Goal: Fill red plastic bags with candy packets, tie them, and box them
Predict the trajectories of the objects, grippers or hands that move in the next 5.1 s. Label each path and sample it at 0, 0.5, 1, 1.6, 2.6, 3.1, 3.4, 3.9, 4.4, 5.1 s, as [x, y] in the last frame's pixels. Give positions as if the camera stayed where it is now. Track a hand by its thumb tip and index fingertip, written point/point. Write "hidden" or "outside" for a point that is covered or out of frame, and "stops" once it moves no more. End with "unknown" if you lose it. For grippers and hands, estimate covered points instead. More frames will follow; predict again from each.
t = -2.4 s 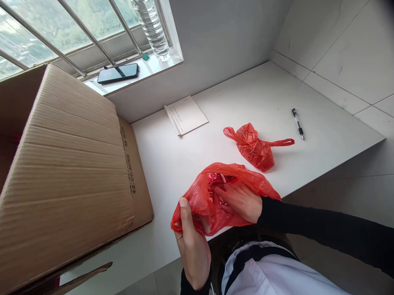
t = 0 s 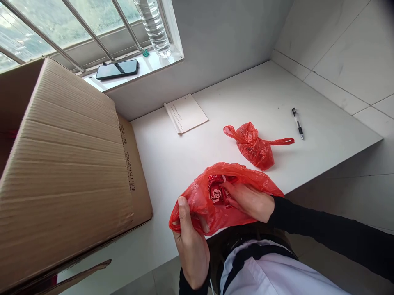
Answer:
red plastic bag with candy packets: [223, 199] [224, 200] [226, 201] [239, 196] [245, 189] [240, 189] [237, 189] [232, 189] [249, 193] [220, 186]
left hand: [183, 198]/[196, 219] [183, 198]/[197, 218] [183, 198]/[197, 208] [212, 228]/[197, 198] [200, 188]/[203, 183] unknown
right hand: [229, 196]/[223, 186] [242, 195]/[232, 197] [236, 192]/[229, 188] [270, 197]/[251, 186] [271, 187]/[261, 192] unknown

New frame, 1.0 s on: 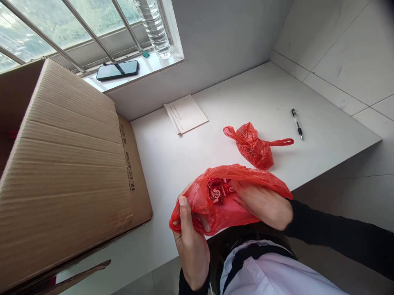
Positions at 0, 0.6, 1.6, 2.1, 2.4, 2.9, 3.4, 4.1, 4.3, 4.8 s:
red plastic bag with candy packets: [225, 201] [238, 196] [245, 189] [239, 189] [236, 189] [232, 189] [249, 193] [220, 186] [208, 184] [205, 185]
left hand: [183, 198]/[197, 208] [212, 229]/[197, 198] [200, 189]/[202, 184] unknown
right hand: [236, 193]/[228, 188] [270, 198]/[251, 186] [270, 187]/[261, 192] unknown

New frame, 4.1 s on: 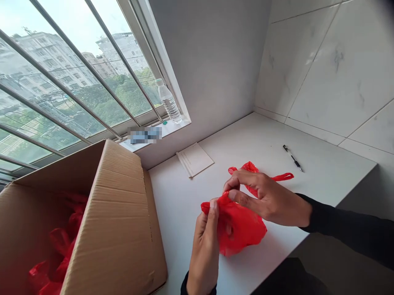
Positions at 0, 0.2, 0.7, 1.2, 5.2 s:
red plastic bag with candy packets: [239, 227] [231, 228] [231, 231] [236, 233] hidden
small knotted red plastic bag: [251, 172] [251, 172] [251, 172] [251, 172] [263, 182]
left hand: [216, 204]/[225, 213] [218, 205]/[225, 213] [205, 222]/[214, 207] [211, 232]/[213, 233] [194, 218]/[197, 214]
right hand: [230, 202]/[227, 205] [232, 227]/[225, 218] [218, 205]/[210, 204] [222, 209]/[224, 211] [268, 185]/[265, 173]

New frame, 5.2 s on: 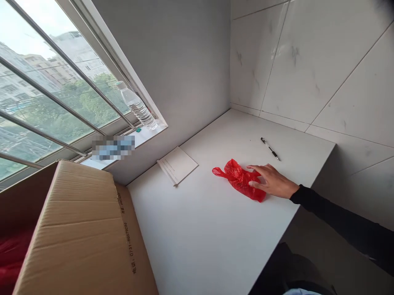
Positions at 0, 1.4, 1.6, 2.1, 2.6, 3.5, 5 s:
small knotted red plastic bag: [245, 180] [226, 240] [223, 239] [222, 239] [220, 243] [216, 248] [219, 252]
left hand: [178, 237]/[182, 230] [198, 258]/[211, 276] [193, 260]/[208, 269] [195, 257]/[206, 272] [190, 259]/[204, 271] [180, 257]/[195, 266] [206, 234]/[213, 242]
right hand: [250, 182]/[246, 170] [230, 199]/[236, 201] [230, 196]/[234, 200] [229, 196]/[232, 201] [225, 203]/[225, 210] [222, 205]/[224, 216] [217, 215]/[216, 214]

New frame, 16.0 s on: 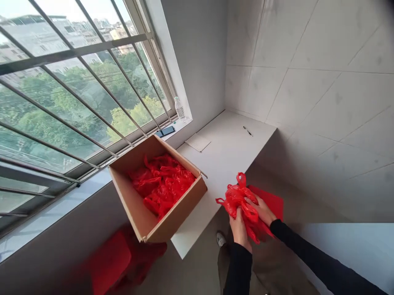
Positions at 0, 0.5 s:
bunch of red plastic bags: [243, 206] [218, 165]
left hand: [239, 206]/[235, 202] [214, 161]/[214, 162]
right hand: [246, 198]/[243, 194] [221, 159]/[221, 160]

